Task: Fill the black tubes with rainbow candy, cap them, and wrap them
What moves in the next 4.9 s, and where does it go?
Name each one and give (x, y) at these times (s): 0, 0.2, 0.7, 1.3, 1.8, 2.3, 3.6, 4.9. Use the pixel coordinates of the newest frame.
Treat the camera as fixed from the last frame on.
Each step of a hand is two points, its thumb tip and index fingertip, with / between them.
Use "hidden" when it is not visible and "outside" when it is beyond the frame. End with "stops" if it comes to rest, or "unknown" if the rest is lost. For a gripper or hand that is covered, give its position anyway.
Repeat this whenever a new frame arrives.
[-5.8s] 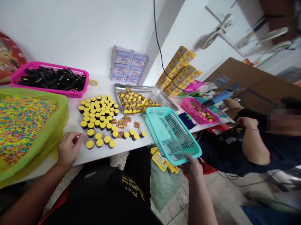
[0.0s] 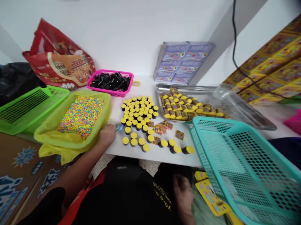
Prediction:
crumpled blue and brown wrapper bundle: (119, 128) (117, 124) (110, 128) stops
yellow printed label sleeve: (179, 134) (179, 134) (179, 134) (179, 134) (182, 133) (180, 132) (137, 138) (132, 152)
left hand: (115, 130)/(114, 130) (112, 127)/(113, 126) (161, 125)/(154, 128) (173, 132)/(169, 132) (185, 134)/(184, 133) (195, 144)/(183, 132) (138, 137)/(137, 141) (133, 153)/(128, 152)
right hand: (176, 175)/(175, 176) (177, 176)/(176, 178) (177, 174)/(176, 175) (185, 177)/(182, 178) (182, 174)/(179, 174) (186, 173)/(182, 174) (167, 125)/(167, 129) (144, 150)/(147, 151)

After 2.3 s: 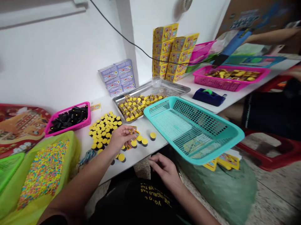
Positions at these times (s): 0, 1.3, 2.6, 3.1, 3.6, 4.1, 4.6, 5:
black tube with yellow cap: (122, 158) (122, 158) (122, 160) (124, 160) (118, 170) (120, 166) (121, 169) (122, 171)
yellow printed label sleeve: (132, 131) (105, 158) (108, 174) (108, 174) (111, 175) (115, 178) (116, 180) (117, 180)
left hand: (138, 135)/(132, 131) (99, 157)/(104, 161) (105, 175)/(103, 177) (106, 178)/(103, 177) (110, 180)/(110, 175) (112, 175)/(115, 172) (111, 173)/(117, 173) (114, 173)/(118, 172)
right hand: (150, 160)/(151, 162) (126, 131)/(129, 133) (115, 164)/(119, 163) (115, 163)/(120, 160) (108, 170)/(113, 165) (108, 170)/(115, 165) (109, 171)/(118, 166) (113, 178)/(119, 170)

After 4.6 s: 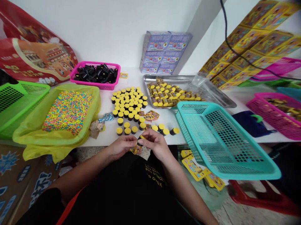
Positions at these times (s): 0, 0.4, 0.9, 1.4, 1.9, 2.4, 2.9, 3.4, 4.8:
black tube with yellow cap: (140, 142) (140, 144) (141, 143) (149, 141) (149, 136) (148, 138) (149, 138) (157, 143) hidden
yellow printed label sleeve: (136, 149) (136, 149) (136, 148) (146, 140) (149, 133) (148, 134) (150, 136) (157, 142) hidden
left hand: (138, 142)/(138, 144) (140, 143)/(139, 144) (140, 142)/(140, 143) (147, 135)/(147, 137) (147, 130)/(148, 131) (147, 131)/(149, 134) (150, 133)/(149, 137) (155, 138)/(154, 137) (119, 121)/(117, 122)
right hand: (138, 140)/(144, 139) (139, 147)/(142, 143) (142, 146)/(140, 137) (147, 143)/(150, 134) (150, 141)/(152, 131) (151, 144)/(149, 136) (152, 143)/(150, 139) (157, 145)/(158, 136) (153, 114)/(156, 115)

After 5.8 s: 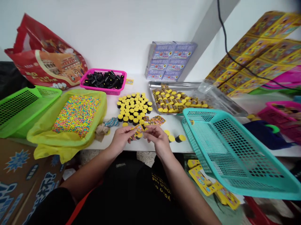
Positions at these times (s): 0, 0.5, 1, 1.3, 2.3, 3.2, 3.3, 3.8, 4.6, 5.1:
black tube with yellow cap: (139, 135) (139, 135) (143, 141) (143, 142) (142, 149) (143, 144) (143, 144) (142, 147) (144, 144) (148, 141)
yellow printed label sleeve: (139, 129) (122, 135) (135, 143) (135, 144) (136, 145) (136, 151) (136, 152) (137, 153) (139, 148) (145, 139)
left hand: (136, 129)/(136, 133) (127, 138)/(122, 140) (138, 144)/(133, 146) (140, 147)/(136, 145) (139, 144)/(134, 147) (140, 146)/(138, 145) (140, 146)/(138, 146) (143, 143)/(140, 145) (142, 141)/(140, 143) (146, 134)/(146, 138)
right hand: (143, 134)/(146, 129) (138, 137)/(139, 134) (146, 141)/(147, 136) (146, 140)/(146, 138) (145, 148)/(146, 143) (143, 141)/(147, 140) (142, 141)/(147, 140) (141, 148)/(147, 143) (148, 143)/(148, 135) (149, 145)/(152, 137)

